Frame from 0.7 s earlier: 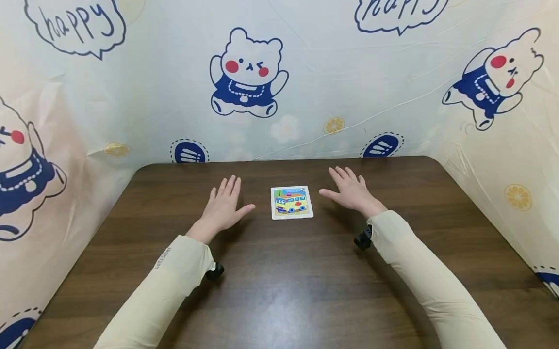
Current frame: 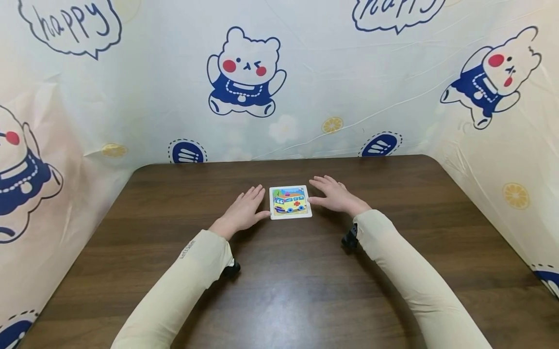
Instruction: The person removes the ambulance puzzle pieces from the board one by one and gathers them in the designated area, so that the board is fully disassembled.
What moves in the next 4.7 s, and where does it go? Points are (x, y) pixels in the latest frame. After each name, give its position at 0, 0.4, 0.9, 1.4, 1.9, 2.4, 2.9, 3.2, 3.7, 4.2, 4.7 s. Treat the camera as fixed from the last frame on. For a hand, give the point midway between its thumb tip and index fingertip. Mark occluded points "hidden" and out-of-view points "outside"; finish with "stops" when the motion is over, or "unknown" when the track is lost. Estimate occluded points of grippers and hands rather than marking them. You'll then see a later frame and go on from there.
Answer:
white square ambulance puzzle board: (290, 203) (290, 202) (290, 203) (291, 209) (292, 218) (296, 226) stops
green corner puzzle piece: (277, 193) (277, 194) (276, 193) (277, 199) (279, 208) (281, 215) stops
blue puzzle piece with red siren: (289, 193) (288, 193) (289, 193) (288, 198) (291, 207) (293, 214) stops
blue and orange corner puzzle piece: (300, 193) (300, 193) (299, 193) (300, 198) (302, 207) (305, 213) stops
puzzle piece with ambulance windshield: (278, 202) (278, 201) (278, 202) (279, 208) (280, 217) (282, 225) stops
left hand: (259, 201) (264, 204) (265, 208) (266, 214) (267, 225) (269, 235) (270, 238) stops
right hand: (301, 190) (298, 198) (297, 203) (297, 208) (300, 219) (303, 227) (304, 228) (298, 220) (282, 215) (275, 217) (272, 217)

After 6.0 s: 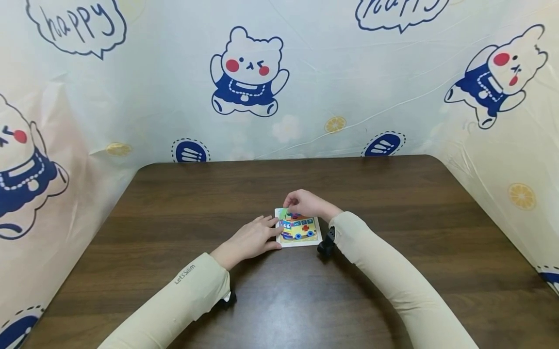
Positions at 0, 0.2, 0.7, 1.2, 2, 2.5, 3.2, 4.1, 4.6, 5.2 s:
green corner puzzle piece: (284, 213) (284, 214) (285, 213) (296, 205) (328, 199) (330, 203) stops
right hand: (278, 210) (278, 211) (281, 209) (292, 202) (325, 194) (326, 199) (327, 200) (323, 197) (304, 197) (287, 212)

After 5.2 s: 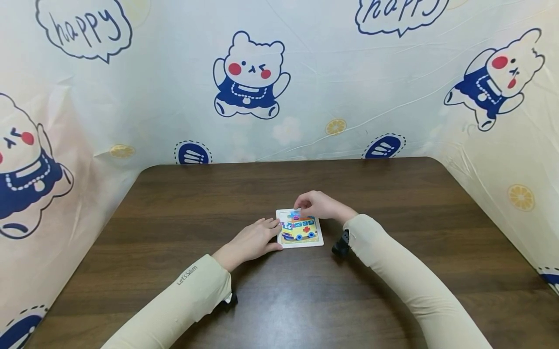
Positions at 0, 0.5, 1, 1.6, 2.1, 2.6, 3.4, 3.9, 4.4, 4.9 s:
blue puzzle piece with red siren: (296, 215) (295, 216) (296, 216) (296, 214) (296, 216) (296, 216) (303, 204) (322, 195) (341, 195) (349, 205)
right hand: (289, 213) (284, 219) (283, 221) (285, 217) (289, 212) (289, 217) (299, 202) (319, 193) (338, 192) (344, 201)

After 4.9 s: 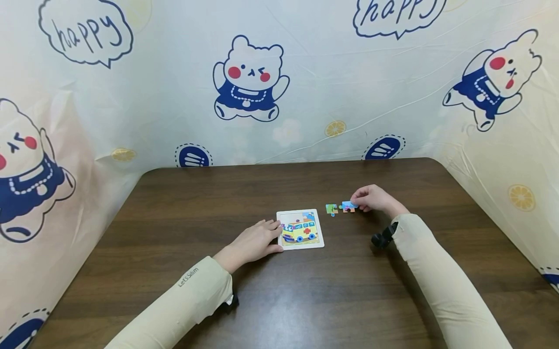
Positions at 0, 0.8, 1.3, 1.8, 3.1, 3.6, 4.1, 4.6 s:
right hand: (344, 202) (344, 205) (344, 205) (344, 203) (304, 208) (298, 219) (298, 224) (298, 224)

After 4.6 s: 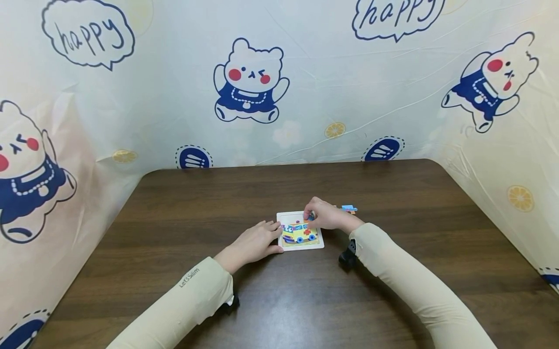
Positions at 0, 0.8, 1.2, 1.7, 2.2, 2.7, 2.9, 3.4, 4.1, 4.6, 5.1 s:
blue and orange corner puzzle piece: (311, 216) (311, 216) (309, 215) (309, 217) (312, 211) (326, 202) (333, 198) (351, 199) (363, 207) stops
right hand: (298, 225) (298, 225) (297, 218) (303, 214) (306, 210) (321, 200) (329, 196) (346, 196) (358, 203) stops

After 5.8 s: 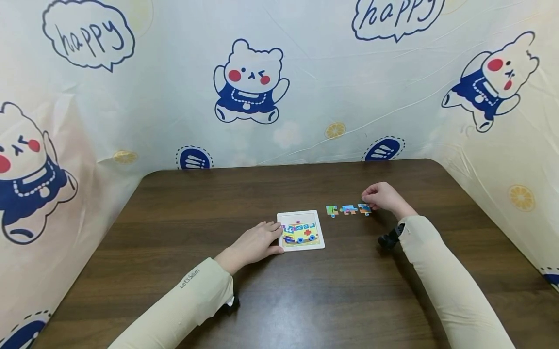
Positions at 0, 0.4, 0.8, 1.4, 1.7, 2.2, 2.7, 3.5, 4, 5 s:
puzzle piece with ambulance windshield: (288, 229) (288, 229) (288, 229) (288, 229) (288, 229) (288, 229) (288, 229) (287, 229) (288, 229) (306, 217)
right hand: (355, 199) (334, 195) (310, 202) (291, 219) (284, 227) (284, 230) (283, 231) (282, 225) (282, 226) (301, 214)

